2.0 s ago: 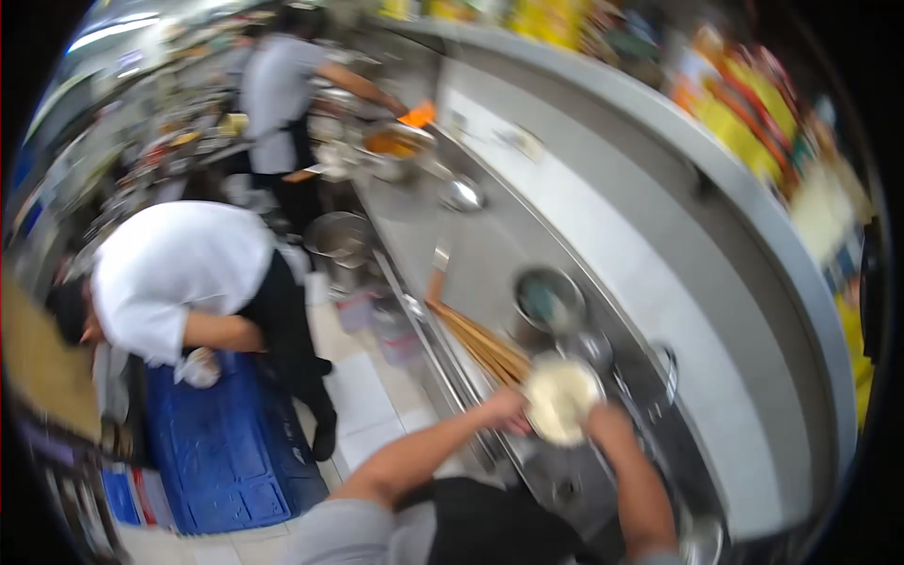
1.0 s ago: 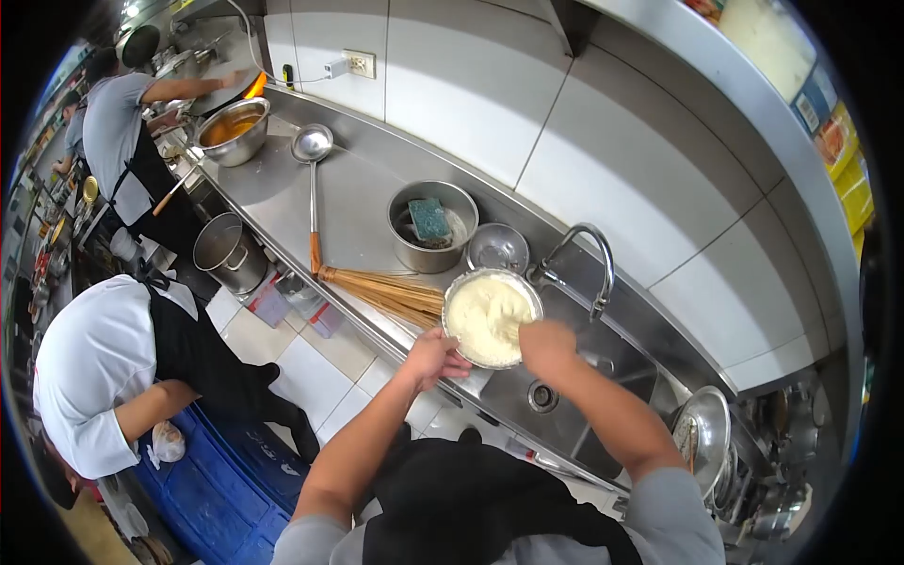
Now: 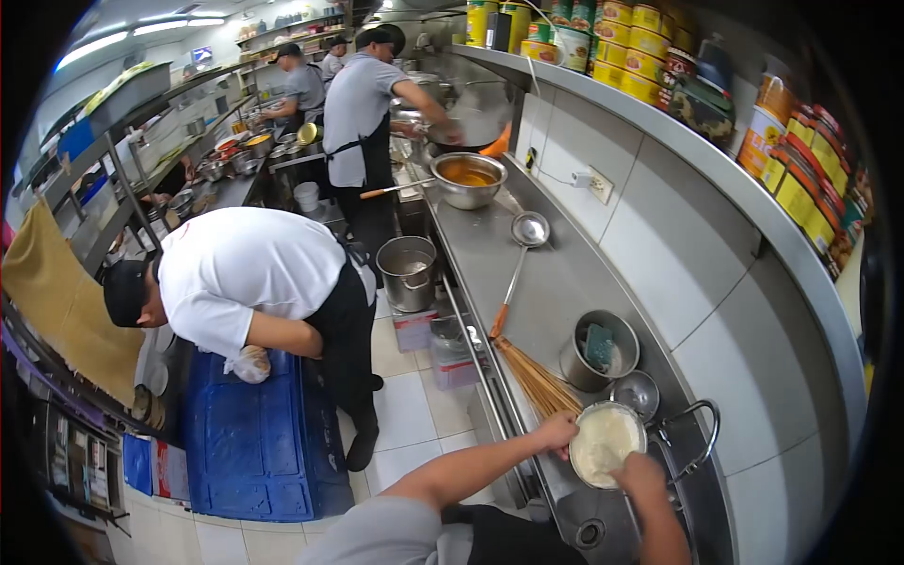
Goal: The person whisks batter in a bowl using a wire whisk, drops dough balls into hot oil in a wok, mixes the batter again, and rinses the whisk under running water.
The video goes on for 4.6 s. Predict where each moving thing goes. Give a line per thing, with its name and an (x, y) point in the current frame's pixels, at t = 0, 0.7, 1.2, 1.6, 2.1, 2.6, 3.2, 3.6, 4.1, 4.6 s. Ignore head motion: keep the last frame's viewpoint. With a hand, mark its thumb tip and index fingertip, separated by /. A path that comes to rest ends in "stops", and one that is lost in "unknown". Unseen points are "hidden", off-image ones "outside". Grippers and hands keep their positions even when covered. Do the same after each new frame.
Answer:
wire whisk: (614, 466) (622, 469) (625, 458) (622, 465) (632, 452) (624, 440) (649, 447) (622, 471) (633, 458) (628, 463)
left hand: (578, 432)/(577, 435) (575, 438)/(573, 438) (575, 442)/(575, 442) (573, 444)/(580, 444) (578, 445)/(573, 443) (579, 451)/(577, 450) (582, 450)/(579, 447) (587, 458)/(584, 457) (594, 410)/(593, 409) (584, 430)/(582, 428)
right hand: (615, 475)/(628, 472) (620, 472)/(637, 465) (617, 472)/(632, 466) (614, 471)/(628, 468) (631, 466)/(633, 466) (628, 449)/(632, 447) (660, 457)/(659, 455) (623, 479)/(632, 478) (632, 472)/(633, 472) (631, 473)/(631, 473)

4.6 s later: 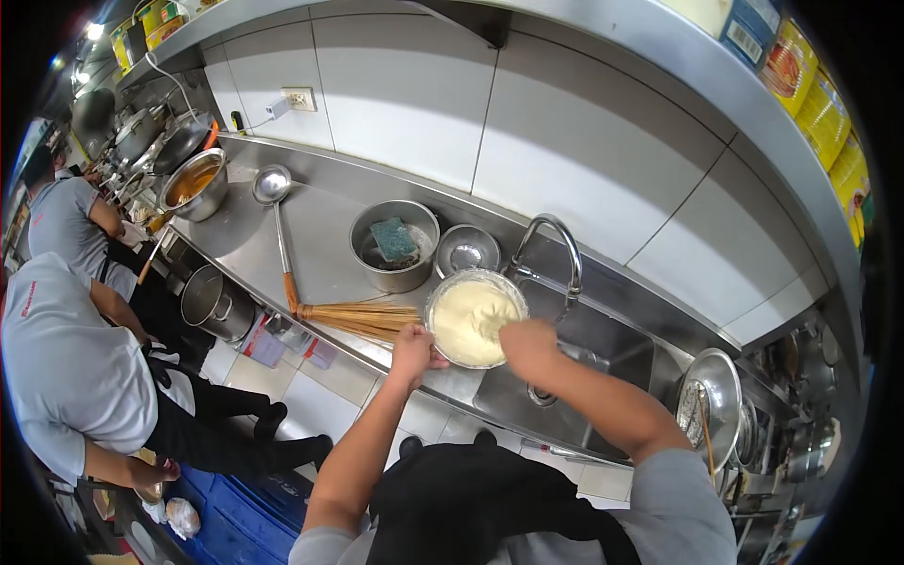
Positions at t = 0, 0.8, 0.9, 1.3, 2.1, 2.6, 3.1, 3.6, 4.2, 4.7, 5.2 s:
metal bowl of batter: (476, 319) (473, 319) (474, 318) (474, 319) (539, 332) (533, 333) (469, 332) stops
wire whisk: (501, 332) (495, 326) (493, 330) (501, 321) (570, 342) (560, 347) (495, 356) (484, 345) (484, 348) (493, 339) (496, 324)
left hand: (432, 334)/(429, 332) (434, 336)/(427, 334) (433, 335)/(428, 333) (439, 336)/(438, 338) (496, 336)/(499, 338) (489, 339)/(488, 345) (431, 356)/(433, 360) (433, 356)/(433, 357) (434, 351)/(435, 355) stops
right hand: (513, 340)/(514, 338) (506, 329)/(510, 326) (503, 342)/(510, 335) (510, 341)/(516, 338) (569, 357)/(582, 356) (561, 364)/(573, 361) (510, 360)/(514, 358) (490, 347)/(503, 339) (492, 344)/(507, 332) (495, 348)/(509, 329) (496, 335)/(506, 324)

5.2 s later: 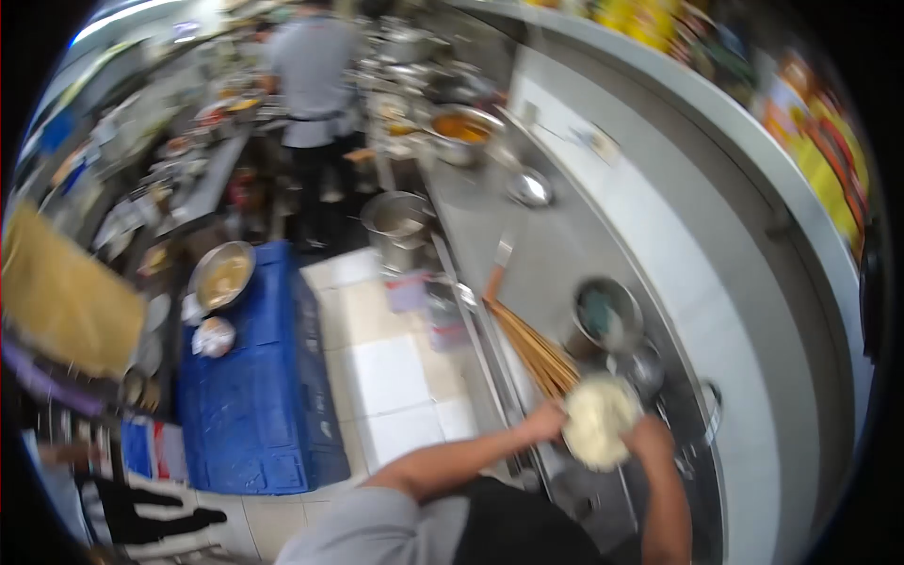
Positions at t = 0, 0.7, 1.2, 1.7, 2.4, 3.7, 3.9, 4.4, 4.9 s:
metal bowl of batter: (602, 421) (606, 417) (606, 420) (611, 418) (620, 438) (603, 425) (602, 420) stops
wire whisk: (624, 435) (623, 430) (615, 417) (633, 447) (625, 472) (611, 450) (609, 446) (614, 427) (608, 434)
left hand: (566, 422)/(568, 418) (572, 417)/(572, 417) (593, 383)/(582, 381) (586, 391)/(574, 393) (591, 420)/(581, 427) (566, 414)/(559, 422) (565, 409)/(559, 416) stops
right hand: (618, 442)/(630, 440) (617, 448)/(625, 448) (625, 432)/(624, 430) (641, 459)/(641, 457) (625, 482)/(631, 486) (621, 461)/(621, 463) (619, 458)/(621, 460) (615, 443)/(626, 447) (610, 442)/(626, 440)

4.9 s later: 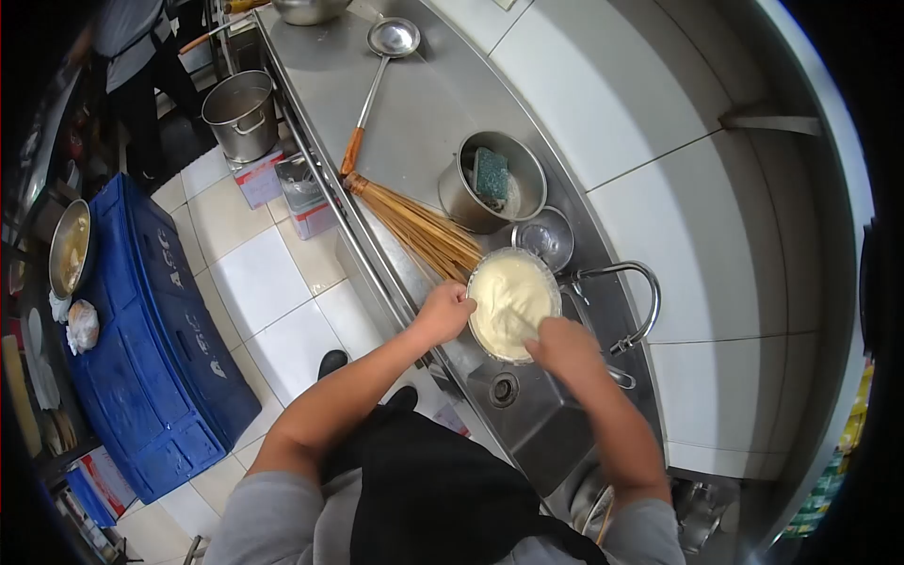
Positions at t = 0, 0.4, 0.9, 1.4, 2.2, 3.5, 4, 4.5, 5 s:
metal bowl of batter: (513, 305) (516, 307) (517, 312) (516, 309) (516, 317) (537, 324) (552, 357) stops
wire whisk: (528, 328) (528, 332) (533, 324) (541, 314) (540, 328) (524, 302) (609, 466) hidden hidden
left hand: (470, 300)/(460, 309) (469, 302)/(463, 308) (471, 305)/(468, 311) (472, 306)/(464, 313) (472, 304)/(468, 308) (462, 312)/(465, 307) (491, 441)/(483, 440) (471, 533)/(463, 528) outside
right hand: (534, 339)/(551, 334) (533, 342)/(548, 335) (546, 332)/(553, 328) (543, 341)/(555, 340) (540, 345)/(556, 336) (508, 317)/(512, 311) (559, 476)/(561, 474) outside outside

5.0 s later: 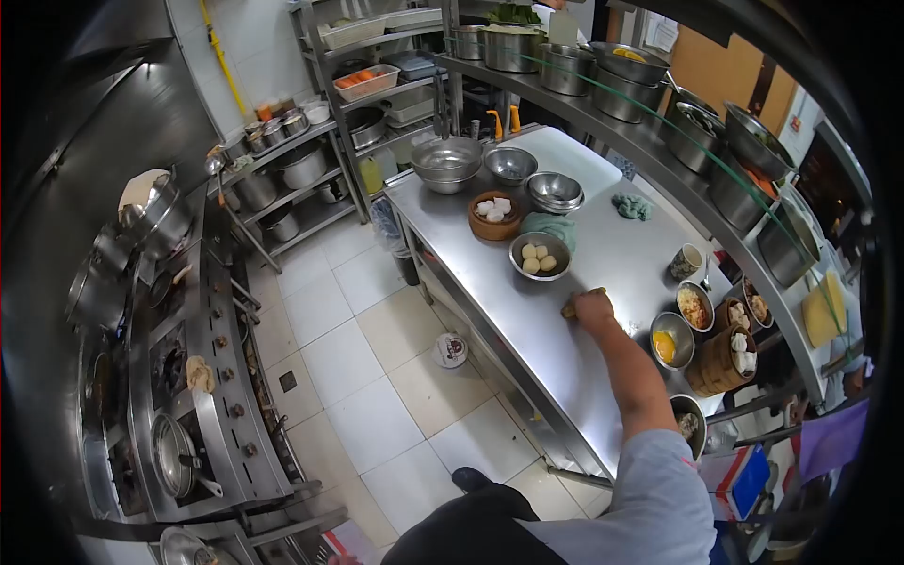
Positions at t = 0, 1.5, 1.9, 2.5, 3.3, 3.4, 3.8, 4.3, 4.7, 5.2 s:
yellow corn-like food piece: (579, 304) hidden (103, 388) stops
small steel bowl: (540, 256) (540, 256) (540, 256) (540, 256) (540, 256) (540, 256) (540, 256) (540, 256) (531, 275) (191, 457)
bunch of pale dough balls: (538, 258) (538, 258) (538, 258) (538, 258) (538, 258) (538, 258) (538, 258) (538, 258) (527, 273) (202, 461)
wire frying strainer: hidden (83, 369) (86, 362) (91, 356) (103, 381) stops

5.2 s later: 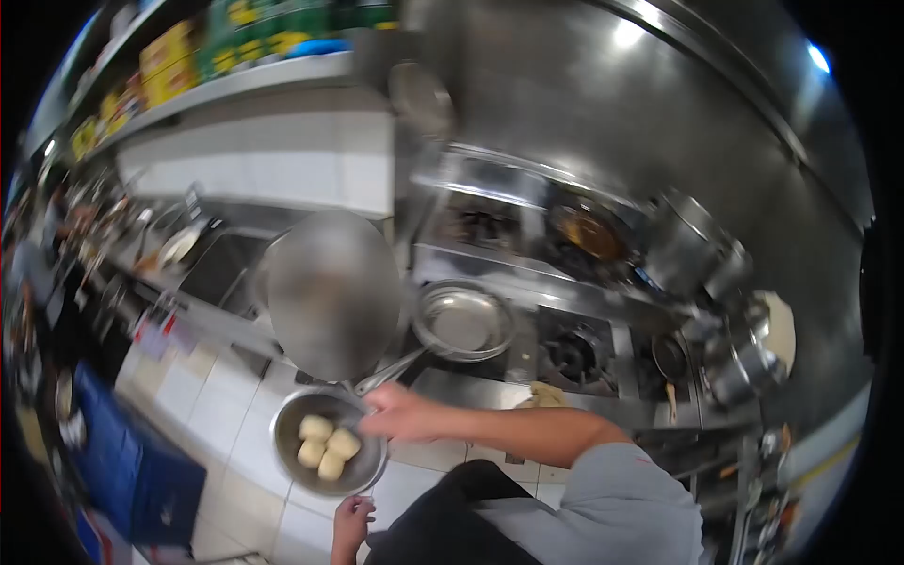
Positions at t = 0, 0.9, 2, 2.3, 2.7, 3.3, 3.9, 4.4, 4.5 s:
small steel bowl: (329, 441) (676, 245) (665, 204) (684, 256) (529, 343) (336, 263) (327, 263) stops
bunch of pale dough balls: (326, 446) (675, 247) (615, 230) (615, 230) hidden hidden hidden hidden hidden
left hand: (371, 504)/(372, 501) (634, 263)/(637, 264) (632, 263)/(635, 266) (628, 276)/(626, 292) (403, 521)/(386, 521) (303, 538)/(308, 541) (204, 250)/(207, 250) (217, 249)/(213, 253) (217, 249)/(214, 253)
right hand: (368, 429)/(377, 429) (689, 250)/(687, 252) (677, 207)/(678, 213) (702, 267)/(698, 269) (566, 339)/(562, 335) (340, 243)/(347, 248) (186, 277)/(192, 276) (190, 283)/(197, 285) (183, 276)/(190, 279)

